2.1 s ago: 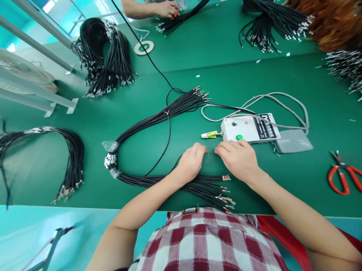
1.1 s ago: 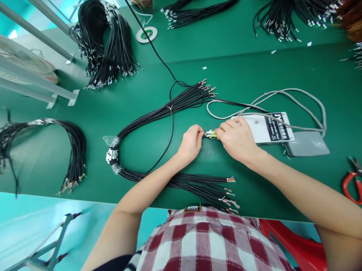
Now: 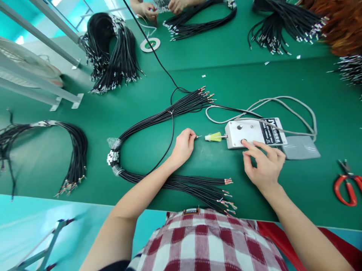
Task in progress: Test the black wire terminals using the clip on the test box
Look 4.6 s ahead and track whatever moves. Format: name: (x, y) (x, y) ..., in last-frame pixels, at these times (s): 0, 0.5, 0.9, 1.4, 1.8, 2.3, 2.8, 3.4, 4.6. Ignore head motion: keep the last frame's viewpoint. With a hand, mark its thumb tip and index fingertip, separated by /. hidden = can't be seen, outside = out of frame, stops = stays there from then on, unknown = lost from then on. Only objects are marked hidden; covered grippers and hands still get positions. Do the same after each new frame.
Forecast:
black cable with stripped ends: (189, 139) (159, 118) (172, 119) stops
black cable with stripped ends: hidden hidden (217, 182) (213, 166) (213, 163) (212, 161) (213, 164) (213, 161) (215, 161)
left hand: (194, 136)/(196, 139) (160, 109)/(154, 104) (218, 182)/(220, 183) (221, 168)/(217, 167) (218, 164)/(218, 164) (217, 162)/(216, 162) (224, 165)/(224, 158) (216, 155)/(214, 158) (216, 159)/(220, 160)
right hand: (247, 153)/(244, 153) (234, 166)/(231, 163) (235, 165)/(229, 161) (225, 178)/(218, 180) (223, 153)/(220, 156) (222, 159)/(219, 158) (220, 160)/(220, 163) (216, 158)/(215, 160) (225, 160)/(224, 158)

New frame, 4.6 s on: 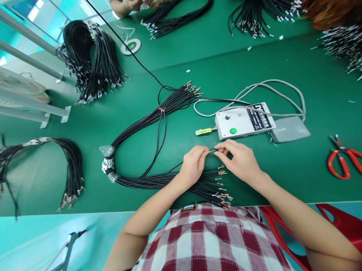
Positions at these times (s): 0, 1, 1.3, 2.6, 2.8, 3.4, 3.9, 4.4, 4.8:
black cable with stripped ends: (205, 154) (185, 138) (185, 136) (180, 135) (178, 134) (148, 125) (160, 118) stops
black cable with stripped ends: hidden hidden hidden hidden hidden hidden (207, 172) (204, 165) (202, 157)
left hand: (207, 151)/(212, 153) (191, 136)/(192, 139) (191, 133)/(192, 137) (186, 131)/(187, 135) (185, 132)/(185, 132) (153, 129)/(153, 130) (203, 169)/(205, 166) (210, 166)/(206, 166) (209, 158)/(204, 158)
right hand: (216, 151)/(215, 149) (209, 130)/(206, 129) (209, 127)/(209, 133) (239, 140)/(236, 138) (227, 153)/(224, 148) (212, 187)/(208, 190) (217, 171)/(214, 162) (234, 155)/(219, 151) (215, 186)/(204, 181)

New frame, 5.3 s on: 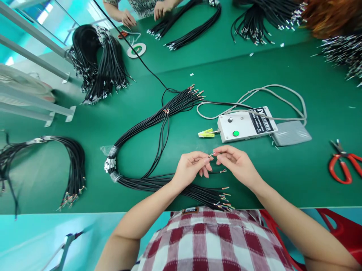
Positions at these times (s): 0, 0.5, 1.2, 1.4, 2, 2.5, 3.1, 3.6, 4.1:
black cable with stripped ends: (206, 157) (204, 155) (204, 155) (205, 156) (200, 153) (189, 138) (191, 136) (191, 136) (179, 135)
left hand: (212, 157)/(213, 160) (209, 154)/(209, 158) (212, 152)/(208, 153) (209, 153)/(209, 155) (203, 148)/(203, 152) (195, 133)/(193, 136) (197, 133)/(196, 136) (196, 134)/(196, 136) (187, 134)/(184, 131)
right hand: (217, 156)/(214, 152) (209, 152)/(210, 153) (210, 155)/(211, 158) (213, 155)/(213, 158) (210, 149)/(211, 152) (210, 129)/(212, 135) (210, 132)/(212, 134) (239, 143)/(236, 141) (230, 151)/(225, 149)

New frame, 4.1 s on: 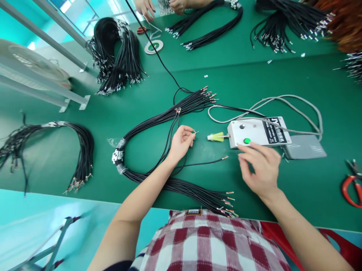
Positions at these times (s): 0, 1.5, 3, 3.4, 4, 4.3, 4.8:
black cable with stripped ends: (188, 136) (163, 116) stops
black cable with stripped ends: (218, 160) (212, 162) (219, 164) (209, 157) (198, 139) stops
left hand: (197, 136)/(193, 133) (223, 163)/(223, 165) (221, 162)/(223, 168) (219, 153)/(213, 156) (207, 136)/(203, 140) stops
right hand: (239, 158)/(235, 156) (229, 154)/(227, 153) (226, 160)/(229, 167) (218, 156)/(220, 156) (221, 136)/(222, 139) (221, 137)/(222, 138) (251, 148)/(250, 144)

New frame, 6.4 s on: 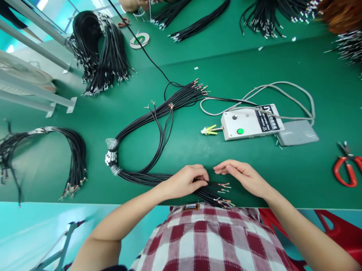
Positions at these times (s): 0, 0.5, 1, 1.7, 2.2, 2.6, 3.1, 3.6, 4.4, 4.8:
black cable with stripped ends: (208, 182) (208, 158) (205, 155) (203, 154) (204, 155) (203, 153) (191, 136) (193, 133) (193, 133) (174, 127)
left hand: (208, 181)/(208, 184) (216, 160)/(213, 159) (212, 155)/(213, 158) (208, 152)/(209, 147) (210, 151)/(208, 153) (210, 149)/(208, 154) (200, 131)/(197, 135) (201, 129)/(199, 132) (198, 130)/(199, 133) (177, 120)/(175, 123)
right hand: (226, 166)/(216, 169) (220, 158)/(216, 157) (216, 146)/(213, 149) (207, 153)/(210, 155) (211, 156)/(214, 160) (214, 155)/(215, 149) (216, 128)/(215, 130) (215, 126)/(216, 134) (248, 145)/(240, 142) (243, 150)/(237, 146)

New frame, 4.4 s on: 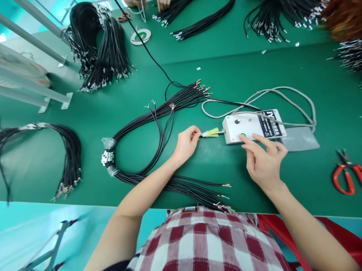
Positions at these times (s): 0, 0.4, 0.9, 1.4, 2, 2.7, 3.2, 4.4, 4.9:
black cable with stripped ends: (194, 136) (174, 129) (171, 115) stops
black cable with stripped ends: hidden hidden (211, 184) (210, 166) (212, 164) (209, 163) (207, 160) (203, 157) (192, 140)
left hand: (199, 133)/(200, 136) (178, 122)/(176, 125) (209, 178)/(214, 177) (217, 171)/(213, 171) (219, 166)/(213, 168) (216, 163)/(213, 167) (214, 161)/(211, 160) (207, 154)/(206, 159) (200, 138)/(196, 141)
right hand: (249, 150)/(242, 147) (245, 156)/(238, 151) (232, 171)/(225, 172) (231, 163)/(223, 162) (223, 159)/(220, 161) (218, 160)/(216, 159) (214, 158)/(213, 157) (214, 153)/(213, 156) (214, 131)/(213, 134)

